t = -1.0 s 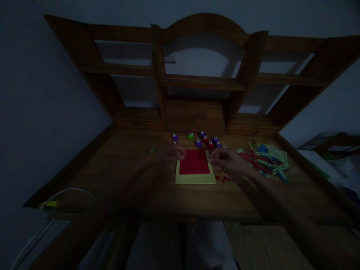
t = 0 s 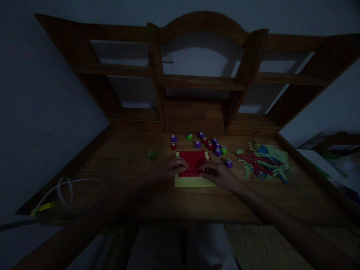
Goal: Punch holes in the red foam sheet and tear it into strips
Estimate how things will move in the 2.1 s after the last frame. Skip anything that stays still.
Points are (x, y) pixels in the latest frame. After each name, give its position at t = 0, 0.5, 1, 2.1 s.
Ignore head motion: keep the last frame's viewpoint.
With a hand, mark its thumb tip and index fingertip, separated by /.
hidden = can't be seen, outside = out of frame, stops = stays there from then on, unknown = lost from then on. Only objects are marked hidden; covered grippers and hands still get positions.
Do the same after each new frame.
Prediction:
left hand: (185, 170)/(190, 169) (191, 176)/(187, 175) stops
right hand: (202, 176)/(199, 170) (201, 174)/(202, 174) (201, 174)/(201, 174) (194, 180)/(192, 170)

